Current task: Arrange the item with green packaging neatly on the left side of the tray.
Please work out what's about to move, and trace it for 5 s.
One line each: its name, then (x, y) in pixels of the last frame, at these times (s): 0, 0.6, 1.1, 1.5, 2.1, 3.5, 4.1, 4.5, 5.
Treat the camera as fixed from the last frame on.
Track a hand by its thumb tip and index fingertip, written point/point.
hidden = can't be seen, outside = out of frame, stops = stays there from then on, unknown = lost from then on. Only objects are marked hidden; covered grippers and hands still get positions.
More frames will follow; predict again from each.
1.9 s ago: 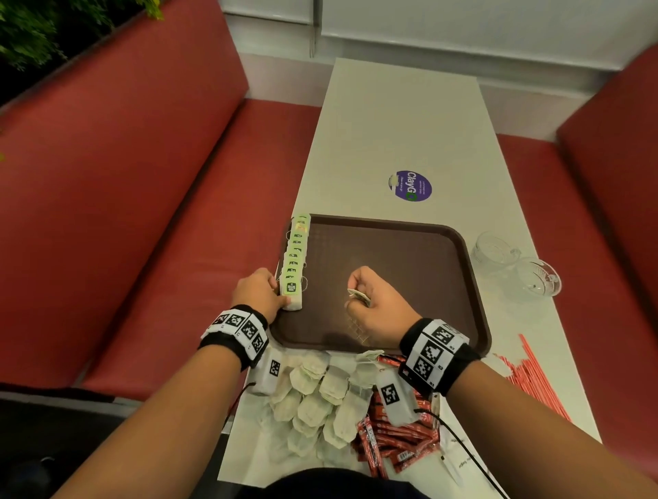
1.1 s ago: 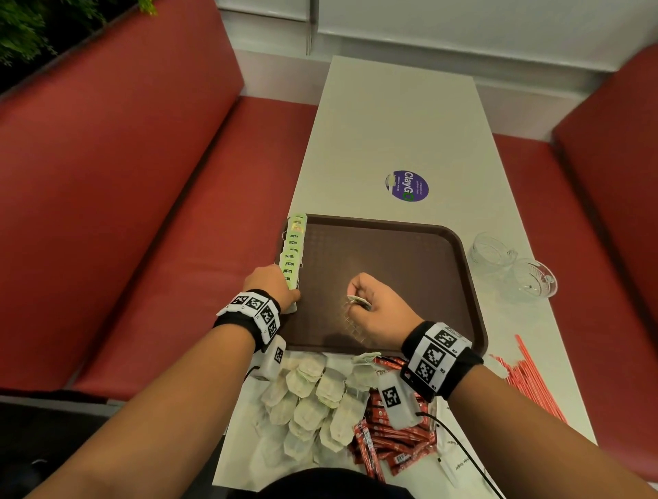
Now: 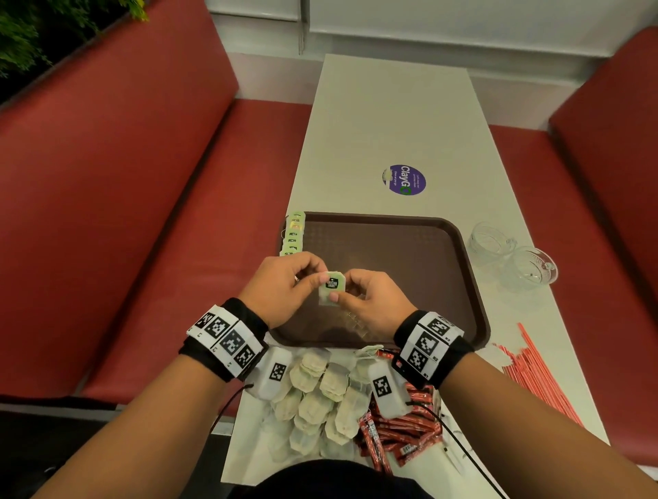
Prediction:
green-tagged tea bag: (331, 287) (286, 304) (290, 302) hidden hidden hidden hidden hidden hidden
green-tagged tea bag: (367, 353) (366, 346) (356, 327) (341, 313) (288, 309) (292, 332) (292, 332) (292, 332) hidden
green-tagged tea bag: hidden hidden hidden (314, 362) (314, 362) (316, 364) (336, 334) (295, 303) (289, 317)
green-tagged tea bag: hidden hidden hidden hidden (365, 376) (398, 427) (379, 396) (374, 395) (384, 403)
green-tagged tea bag: hidden hidden hidden hidden hidden (382, 347) (374, 336) (378, 329) (382, 328)
left hand: (325, 275)/(324, 278) (281, 290)/(277, 295) (291, 311)/(281, 306) (335, 306)/(332, 304) (282, 300)/(275, 288) (311, 370)/(319, 361) (330, 328)/(328, 324) (289, 297)/(289, 294) (288, 309)/(281, 299)
right hand: (330, 294)/(335, 293) (369, 345)/(365, 343) (359, 325)/(354, 322) (338, 314)/(344, 290) (370, 390)/(354, 363) (367, 348)/(377, 354) (341, 340)/(349, 337) (350, 327)/(355, 330) (355, 327)/(358, 328)

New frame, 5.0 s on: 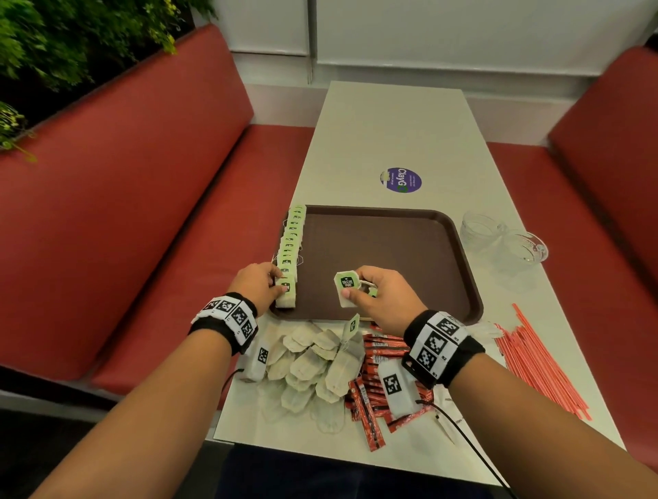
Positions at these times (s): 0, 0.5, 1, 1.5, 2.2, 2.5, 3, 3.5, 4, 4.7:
green-tagged tea bag: (347, 288) (350, 274) (338, 224) (315, 206) (320, 208) (322, 202) (322, 202) hidden hidden hidden
green-tagged tea bag: (370, 290) (371, 285) (368, 263) (381, 256) (367, 250) (365, 251) (358, 237) (322, 209) (312, 220) (310, 218)
green-tagged tea bag: hidden hidden hidden (387, 267) (380, 256) (380, 256) (377, 251) (379, 251) (384, 242) (383, 245)
left hand: (286, 285)/(280, 276) (308, 275)/(302, 277) (326, 235)/(325, 237) (302, 204)/(299, 206) (316, 222)/(313, 221) (333, 206)/(329, 206) (353, 233)/(353, 233) (319, 202)/(322, 201) (306, 210)/(306, 210) (305, 202)/(304, 199)
right hand: (344, 288)/(348, 290) (344, 285)/(348, 287) (343, 266)/(351, 257) (359, 268)/(382, 258) (355, 252)/(366, 259) (364, 258)/(367, 258) (354, 242)/(356, 246) (359, 249)/(362, 247) (377, 246)/(373, 239) (369, 251)/(372, 236)

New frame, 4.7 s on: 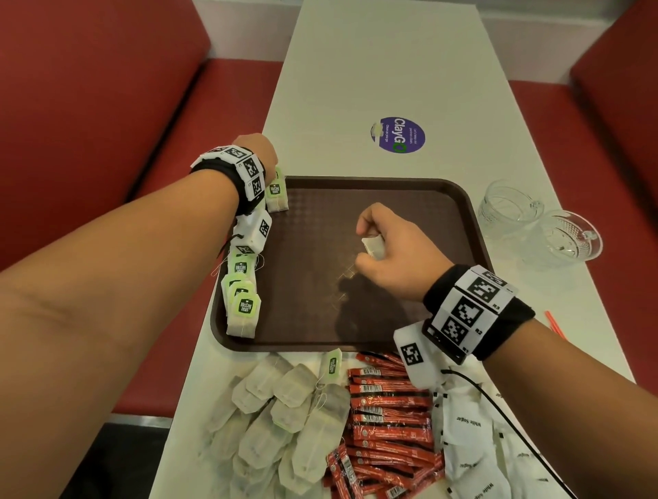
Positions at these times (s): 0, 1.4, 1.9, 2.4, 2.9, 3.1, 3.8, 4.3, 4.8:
green-tagged tea bag: (374, 246) (334, 327) (324, 329) (326, 334) (276, 230) (258, 218) (276, 214) (268, 217) (268, 217)
green-tagged tea bag: (331, 367) (331, 367) (331, 367) (331, 367) (331, 367) (330, 369) (359, 299) (333, 287) (325, 285)
left hand: (267, 172)/(267, 167) (261, 288)/(226, 272) (263, 279)/(230, 268) (279, 281)/(242, 271) (280, 207)/(277, 206) (264, 205)/(261, 199) (296, 191)/(264, 192) (306, 176)/(287, 185) (323, 276)/(324, 253)
right hand: (355, 254)/(359, 232) (349, 296)/(344, 297) (336, 296)/(332, 296) (324, 295)/(327, 299) (349, 353)/(322, 312) (342, 371)/(321, 366) (350, 310)/(372, 316) (342, 291)/(328, 275) (332, 294)/(339, 263)

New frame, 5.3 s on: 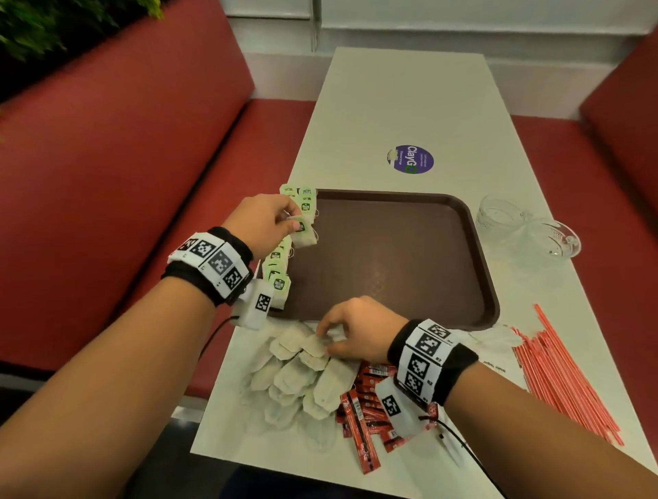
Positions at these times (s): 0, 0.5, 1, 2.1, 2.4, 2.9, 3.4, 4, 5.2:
green-tagged tea bag: (302, 231) (306, 219) hidden (306, 209) (306, 209) hidden hidden hidden hidden
green-tagged tea bag: (317, 345) (323, 334) (344, 284) (321, 252) (297, 230) (306, 224) (305, 216) (304, 203) (304, 203)
green-tagged tea bag: hidden hidden hidden (341, 342) (341, 342) (349, 325) (350, 279) (349, 247) (329, 247)
green-tagged tea bag: hidden hidden hidden hidden hidden hidden (332, 307) (331, 309) (354, 260)
left hand: (300, 223)/(300, 223) (308, 210)/(308, 206) (318, 218)/(302, 216) (316, 252)/(315, 252) (294, 227)/(290, 220) (304, 221)/(299, 209) (313, 226)/(300, 219) (325, 257)/(356, 247) (324, 253)/(332, 252)
right hand: (324, 348)/(317, 334) (317, 335)/(320, 337) (338, 285)/(346, 290) (331, 308)/(337, 283) (329, 375)/(341, 355) (349, 335)/(345, 326) (357, 300)/(352, 300) (364, 270)/(347, 257) (333, 269)/(333, 260)

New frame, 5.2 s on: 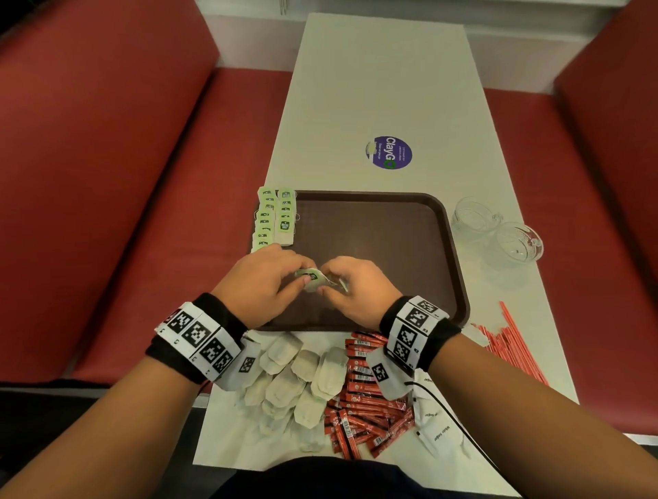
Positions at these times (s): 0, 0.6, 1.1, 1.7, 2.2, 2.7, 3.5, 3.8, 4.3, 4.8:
green-tagged tea bag: (313, 278) (286, 250) (283, 239) (282, 234) (281, 229) hidden hidden hidden hidden hidden
green-tagged tea bag: (337, 284) (347, 272) (347, 277) (337, 259) (319, 267) (281, 254) (283, 254) (280, 246) stops
green-tagged tea bag: (330, 372) (330, 372) (330, 372) (330, 372) (330, 372) (330, 372) (332, 362) (329, 338) (322, 308) (314, 290)
left hand: (308, 280)/(315, 275) (285, 247)/(282, 241) (281, 230)/(271, 217) (327, 236)/(321, 238) (315, 266)/(316, 263) (284, 244)/(281, 235) (298, 240)/(274, 232) (275, 255)/(257, 251) (271, 297)/(249, 284) (316, 287)/(295, 293)
right hand: (317, 289)/(316, 279) (340, 284)/(345, 266) (342, 284)/(342, 280) (328, 257)/(329, 262) (311, 282)/(320, 281) (328, 366)/(327, 345) (333, 349)/(328, 345) (341, 331)/(334, 325) (328, 319)/(338, 317) (309, 312)/(320, 299)

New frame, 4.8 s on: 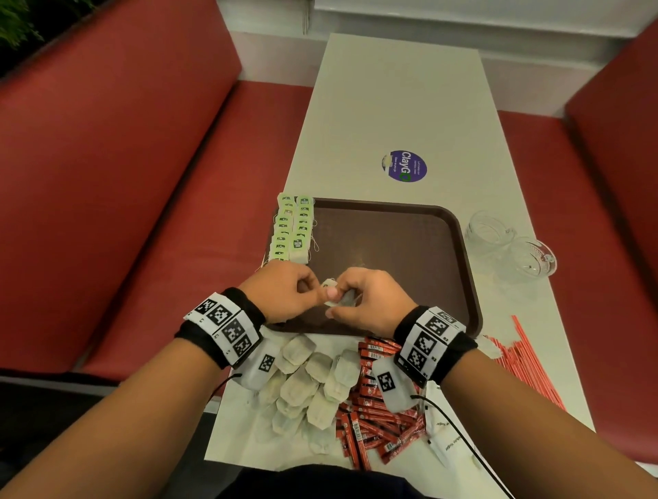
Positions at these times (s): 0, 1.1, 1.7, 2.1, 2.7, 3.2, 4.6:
green-tagged tea bag: (333, 291) (300, 257) (298, 256) (298, 256) (298, 256) (298, 256) hidden
green-tagged tea bag: (347, 368) (350, 369) (339, 347) (341, 320) (331, 309) (300, 293) (298, 267)
green-tagged tea bag: hidden hidden (340, 379) (340, 379) (340, 379) (340, 379) (340, 365)
left hand: (335, 288)/(314, 294) (296, 248)/(284, 234) (297, 244)/(280, 241) (298, 298)/(273, 281) (328, 294)/(316, 303) (300, 285)/(303, 284) (306, 247)/(286, 245)
right hand: (327, 313)/(337, 301) (355, 356)/(356, 358) (351, 341)/(352, 336) (350, 324)/(347, 321) (332, 323)/(333, 313) (334, 373)/(339, 352) (346, 350)/(332, 347)

